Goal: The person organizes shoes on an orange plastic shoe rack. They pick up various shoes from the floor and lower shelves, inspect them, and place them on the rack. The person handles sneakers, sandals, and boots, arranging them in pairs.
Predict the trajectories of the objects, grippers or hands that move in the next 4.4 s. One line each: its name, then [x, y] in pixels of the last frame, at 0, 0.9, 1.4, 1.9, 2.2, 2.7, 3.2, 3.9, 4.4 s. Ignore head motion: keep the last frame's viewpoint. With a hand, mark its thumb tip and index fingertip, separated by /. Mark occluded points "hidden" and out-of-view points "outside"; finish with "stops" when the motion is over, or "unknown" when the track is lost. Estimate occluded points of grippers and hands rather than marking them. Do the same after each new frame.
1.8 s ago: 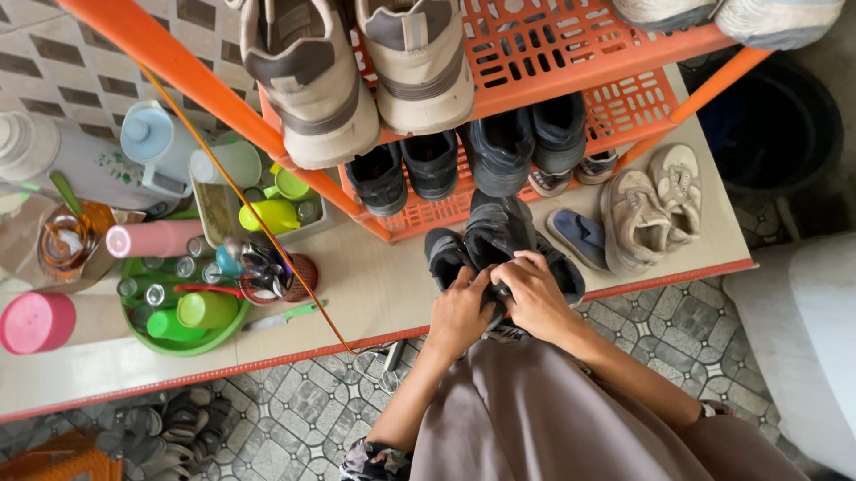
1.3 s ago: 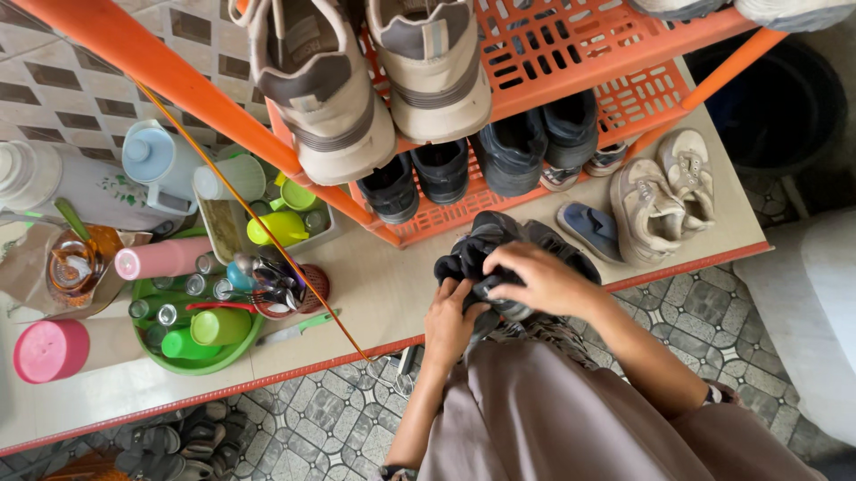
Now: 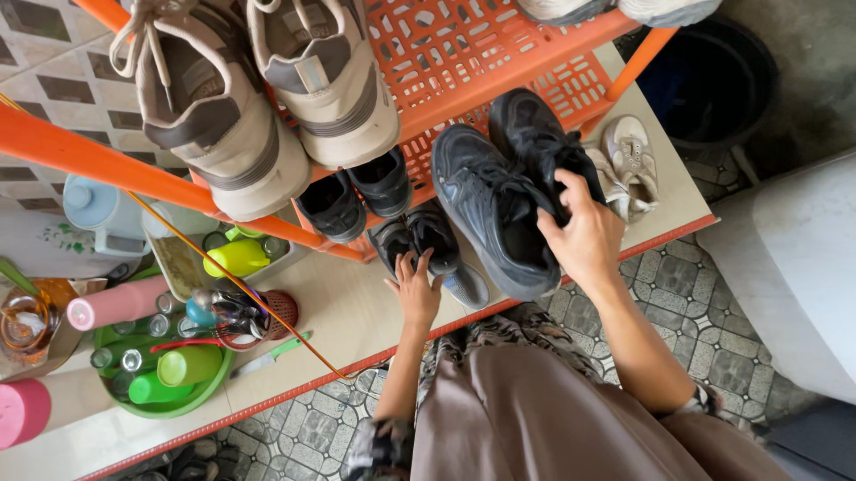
large black sneaker: [492, 211] [436, 80] [394, 55] [405, 16] outside outside outside outside outside
large black sneaker: [542, 147] [570, 28] [560, 20] [559, 13] [605, 37] outside outside outside outside
grey and white laced sneaker: [564, 9] [564, 9] [564, 9] outside [678, 37] [542, 201] [520, 225] [610, 174] [610, 174]
grey and white laced sneaker: [669, 11] [669, 11] outside outside [797, 30] [610, 180] [570, 222] [661, 178] [661, 178]
left hand: [440, 277]/[428, 248] [424, 134]/[365, 79] [554, 126]/[596, 10] [584, 103]/[575, 63] [590, 106]/[577, 64] outside [577, 77]/outside [523, 73]/[499, 19] [529, 24]/[519, 7]
right hand: [538, 214]/[557, 176] [555, 33]/outside outside outside [758, 81]/[817, 66] [575, 233]/[588, 217] [549, 257]/[544, 231] [564, 58]/outside [566, 52]/outside

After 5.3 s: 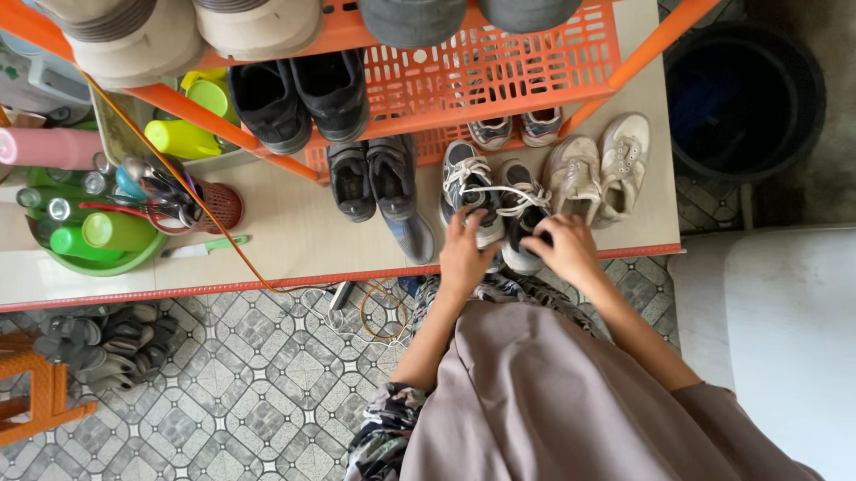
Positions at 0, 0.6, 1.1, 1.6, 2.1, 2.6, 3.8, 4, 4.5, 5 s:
grey and white laced sneaker: [471, 194] [459, 210] [515, 91] [522, 80] [529, 86] stops
grey and white laced sneaker: [523, 216] [559, 211] [585, 65] [583, 62] [601, 83] stops
small black shoe: [350, 180] [350, 180] [350, 180] [350, 180] [350, 180] [370, 185] [411, 162] [407, 157] stops
small black shoe: [392, 175] [392, 175] [392, 175] [392, 175] [392, 175] [408, 180] [453, 158] stops
dark grey strap sneaker: [483, 244] [483, 244] [483, 244] [483, 244] [471, 224] [474, 222] [474, 222] [468, 212] [476, 216] [466, 216]
left hand: [494, 245]/[479, 212] [459, 268]/[443, 247] [520, 106]/[512, 79] [528, 109]/[521, 55] [409, 230]/[395, 209] [392, 220]/[374, 206] [414, 180]/[399, 150] [397, 210]/[396, 189] [395, 212]/[395, 204] [395, 220]/[391, 208]
right hand: [523, 244]/[540, 231] [587, 259]/[596, 238] [579, 88]/[594, 65] [570, 95]/[599, 39] [484, 240]/[475, 225] [416, 226]/[420, 203] [453, 182]/[467, 147] [475, 216]/[483, 197] [473, 253]/[484, 237] [467, 232]/[486, 219]

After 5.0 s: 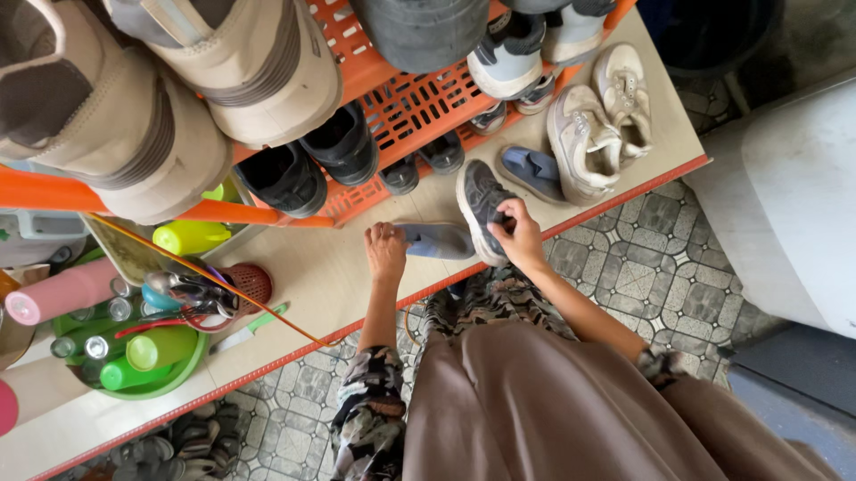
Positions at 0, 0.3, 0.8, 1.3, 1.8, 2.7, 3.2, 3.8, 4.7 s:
dark grey strap sneaker: [487, 211] [511, 223] [549, 208] [679, 170] [734, 193] [641, 145] [623, 134] stops
cream sneaker: [583, 143] [583, 143] [583, 143] [583, 143] [577, 158] [546, 224] [507, 256] [356, 285] [361, 291]
cream sneaker: [623, 98] [623, 98] [623, 98] [623, 98] [634, 114] [632, 171] [569, 216] [390, 257] [327, 218]
blue slip-on shoe: [433, 240] [429, 227] [437, 219] stops
left hand: [409, 244]/[401, 234] [416, 247]/[404, 251] [498, 224]/[491, 203] [557, 243]/[541, 229] [611, 190]/[615, 155] [581, 237]/[571, 228] [560, 284]/[552, 268] [390, 303]/[379, 298] [392, 319]/[384, 313]
right hand: [487, 226]/[502, 205] [512, 255]/[519, 213] [564, 257]/[566, 222] [661, 210]/[673, 184] [714, 225]/[727, 204] [621, 191]/[616, 168] [567, 258]/[567, 217] [466, 263]/[449, 230] [382, 215]/[397, 187]

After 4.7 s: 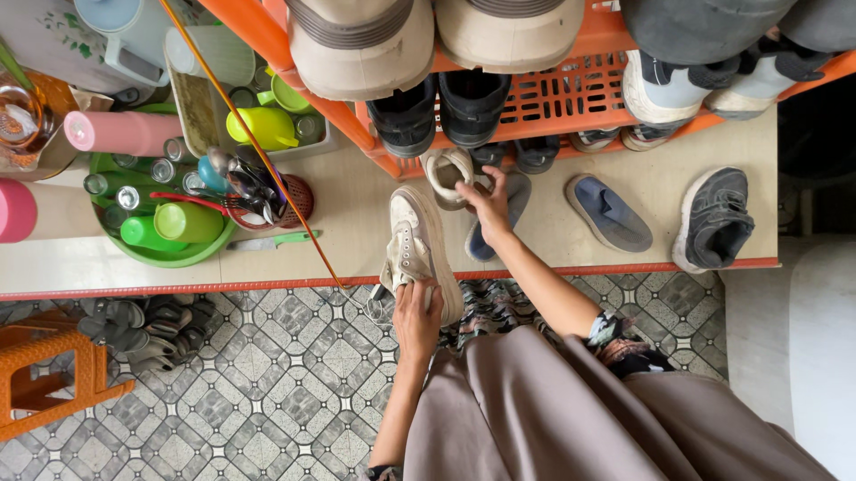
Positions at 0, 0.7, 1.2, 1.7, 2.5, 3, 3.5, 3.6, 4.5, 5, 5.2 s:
cream sneaker: [417, 251] [428, 216] [431, 188] [446, 189] [448, 166] stops
cream sneaker: [449, 175] [435, 166] [435, 166] [435, 166] hidden hidden hidden hidden hidden hidden hidden
blue slip-on shoe: [506, 207] [506, 207] [506, 207] [506, 207] [506, 207] [506, 207] [506, 207] [506, 207] [536, 246] [523, 240] [520, 246]
left hand: [437, 290]/[432, 282] [444, 263]/[441, 260] [460, 225]/[461, 202] [468, 226]/[421, 183] [445, 172]/[420, 149] [448, 164]/[423, 139] [456, 221]/[431, 201] [467, 236]/[441, 217] [499, 254]/[507, 259] [495, 258]/[506, 262] [494, 263]/[502, 266]
right hand: [460, 189]/[482, 169] [471, 249]/[467, 225] [461, 233]/[466, 193] [484, 211]/[493, 170] [460, 174]/[468, 152] [453, 166]/[469, 142] [504, 212]/[505, 193] [517, 215]/[518, 194] [562, 253]/[560, 251] [593, 213]/[606, 183] [575, 215]/[587, 171]

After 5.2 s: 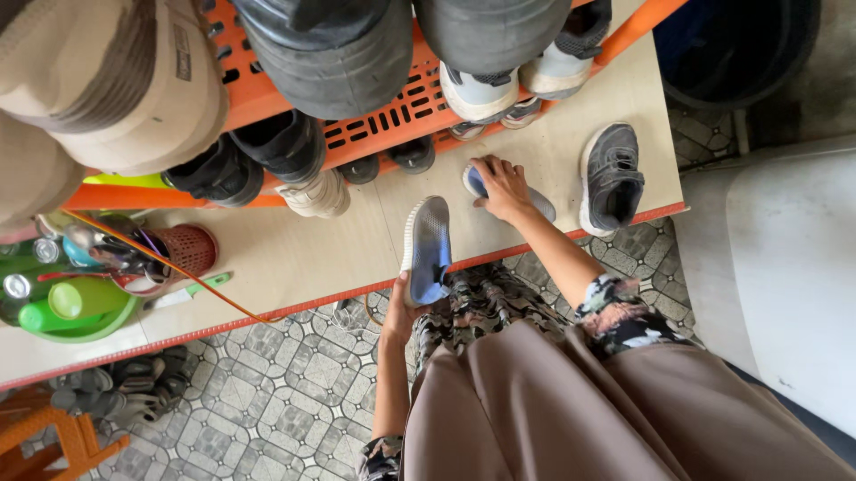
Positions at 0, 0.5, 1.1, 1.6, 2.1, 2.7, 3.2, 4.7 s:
blue slip-on shoe: [427, 250] [440, 243] [428, 242] [430, 241] [431, 244] [435, 252] [443, 234] [379, 226]
blue slip-on shoe: [508, 192] [503, 198] [505, 210] [509, 216] [518, 202] [488, 224] [485, 216] [434, 183]
left hand: [402, 275]/[420, 272] [421, 266]/[437, 263] [416, 262]/[428, 258] [435, 264]/[435, 264] [442, 265]/[436, 263] [449, 279]/[440, 275] [461, 267]/[449, 259] [410, 266]/[390, 242]
right hand: [478, 205]/[475, 158] [503, 180]/[475, 164] [494, 167]/[476, 161] [503, 182]/[497, 178] [545, 237]/[541, 219] [504, 243]/[516, 229] [514, 242]/[507, 230] [488, 237]/[474, 202]

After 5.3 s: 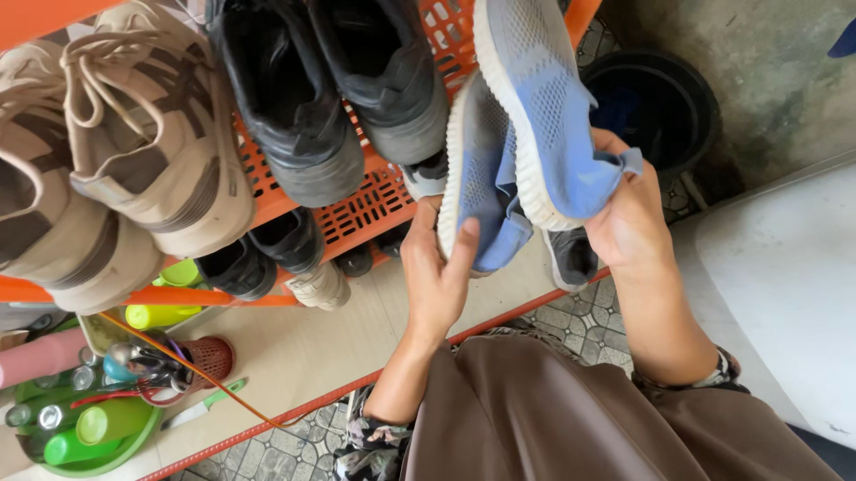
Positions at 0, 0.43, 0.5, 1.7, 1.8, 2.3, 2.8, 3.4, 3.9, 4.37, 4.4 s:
dark grey strap sneaker: [571, 257] [571, 257] [571, 257] [571, 257] [571, 257] [571, 257] [550, 251] [379, 222] [374, 206] [384, 203] [384, 203]
blue slip-on shoe: [479, 174] [501, 85] [497, 84] [472, 30] [501, 110] stops
blue slip-on shoe: [548, 107] [591, 50] [580, 46] outside [558, 44] [558, 44] hidden hidden hidden hidden hidden
left hand: [472, 220]/[461, 210] [504, 136]/[487, 119] [509, 137]/[479, 114] [519, 117]/[454, 78] [523, 134]/[447, 95] [502, 289]/[470, 248] [506, 324]/[483, 293] [390, 295]/[353, 265] [382, 255]/[348, 218] [356, 324]/[350, 296] [357, 331]/[353, 304]
right hand: [605, 155]/[576, 139] [625, 65]/[613, 25] [619, 55]/[604, 22] [531, 83]/[557, 31] [538, 118]/[571, 47] [593, 254]/[607, 233] [572, 272]/[570, 259] [421, 234]/[431, 202] [374, 207]/[384, 183] [436, 278]/[442, 251] [437, 285]/[443, 259]

